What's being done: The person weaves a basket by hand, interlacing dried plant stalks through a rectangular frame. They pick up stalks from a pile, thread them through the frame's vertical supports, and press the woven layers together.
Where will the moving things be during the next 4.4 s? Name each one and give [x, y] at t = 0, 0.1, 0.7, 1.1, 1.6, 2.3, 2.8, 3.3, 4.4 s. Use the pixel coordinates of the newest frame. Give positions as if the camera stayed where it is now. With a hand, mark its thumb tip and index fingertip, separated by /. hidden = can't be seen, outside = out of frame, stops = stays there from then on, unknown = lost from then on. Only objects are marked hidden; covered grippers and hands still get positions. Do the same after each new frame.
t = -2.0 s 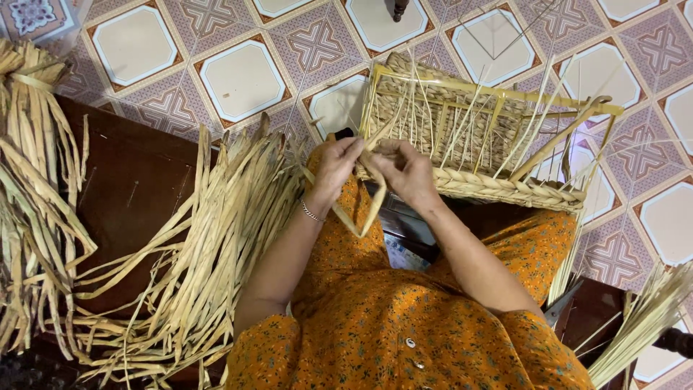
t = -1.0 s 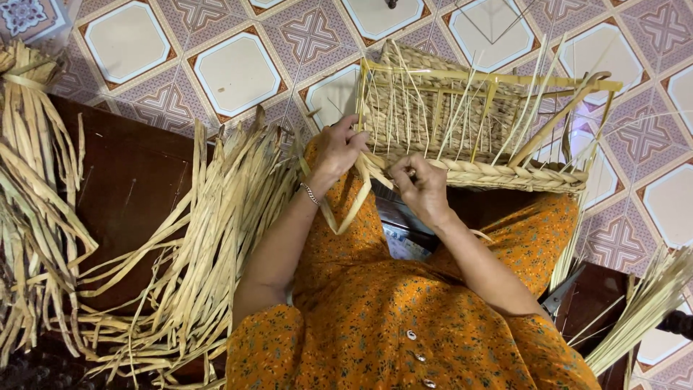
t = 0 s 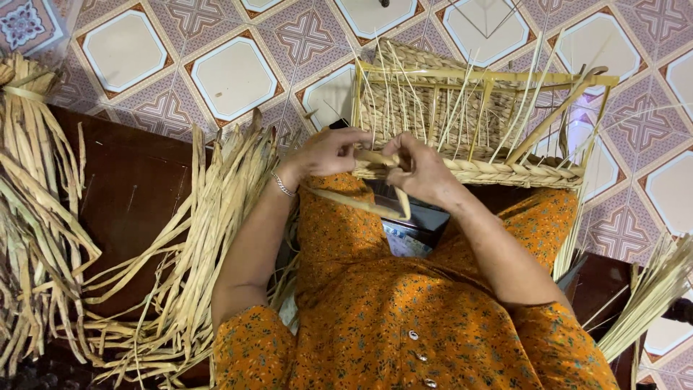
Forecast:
long dried plant stalk: [401, 208] [408, 204] [441, 139] [426, 135] [441, 158] [523, 174] [524, 178] [508, 192] [504, 195]
left hand: [352, 160]/[367, 142] [360, 169]/[373, 142] [376, 158]/[378, 151] [387, 166]/[371, 164] [372, 146]/[373, 151] [370, 147]/[372, 147] [372, 153]/[374, 147] [372, 145]/[365, 135] [385, 177]/[395, 148]
right hand: [393, 181]/[390, 157] [393, 181]/[389, 155] [386, 157]/[396, 133] [414, 138]/[440, 146] [455, 163]/[456, 158] [542, 182]/[528, 174] [412, 152]/[421, 152] [403, 163]/[416, 171] [405, 153]/[405, 157]

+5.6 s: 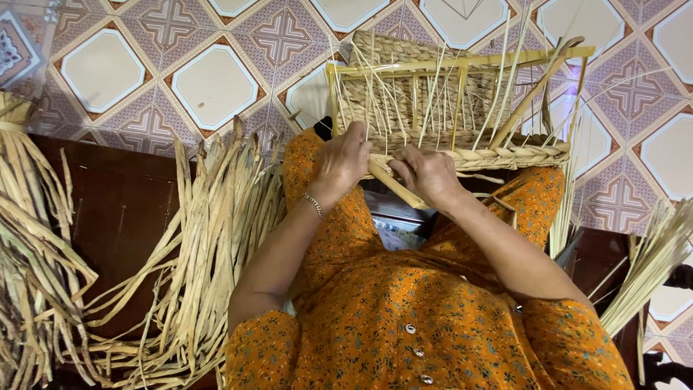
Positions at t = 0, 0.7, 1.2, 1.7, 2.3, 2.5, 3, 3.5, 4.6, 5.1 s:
rectangular basket frame with woven rim: [455, 113] [452, 115] [451, 115] [450, 114] [448, 112] [450, 113] [450, 114] [448, 113] [446, 113] [431, 117]
long dried plant stalk: [476, 197] [526, 167] [537, 131] [523, 140] [515, 191] [526, 191] [509, 191] [473, 184] [445, 196] [445, 196]
short dried plant stalk: hidden hidden [434, 188] [414, 178] [405, 161] [407, 159] [417, 155] [420, 149] hidden hidden
left hand: [371, 143]/[363, 136] [373, 159]/[386, 150] [393, 165]/[382, 160] [376, 147]/[380, 149] [384, 143]/[388, 145] [380, 166]/[400, 147] [386, 158]/[389, 160] [404, 149]/[400, 155] [326, 145]/[320, 141] [313, 141]/[309, 150]
right hand: [392, 161]/[401, 162] [419, 154]/[433, 156] [417, 140]/[435, 144] [402, 151]/[420, 151] [418, 168]/[420, 163] [427, 156]/[433, 159] [413, 154]/[428, 145] [435, 152]/[433, 154] [539, 132]/[556, 130] [516, 157]/[552, 149]

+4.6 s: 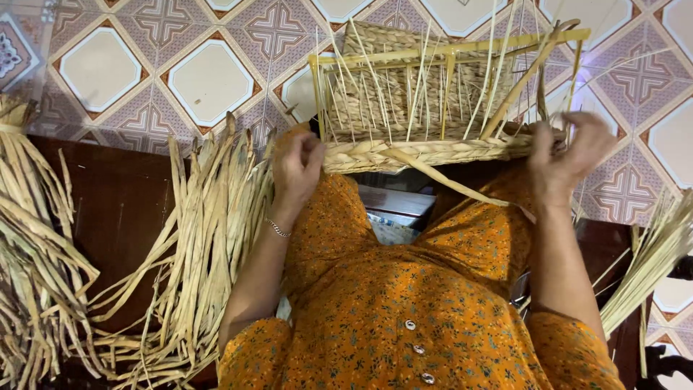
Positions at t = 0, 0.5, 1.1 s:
rectangular basket frame with woven rim: [442, 106] [426, 111] [416, 107]
long dried plant stalk: [449, 183] [449, 183] [394, 180]
left hand: [320, 141]/[314, 137] [308, 138]/[303, 146] [312, 136]/[309, 145]
right hand: [536, 124]/[553, 122] [513, 150]/[549, 141] [395, 146]/[405, 143]

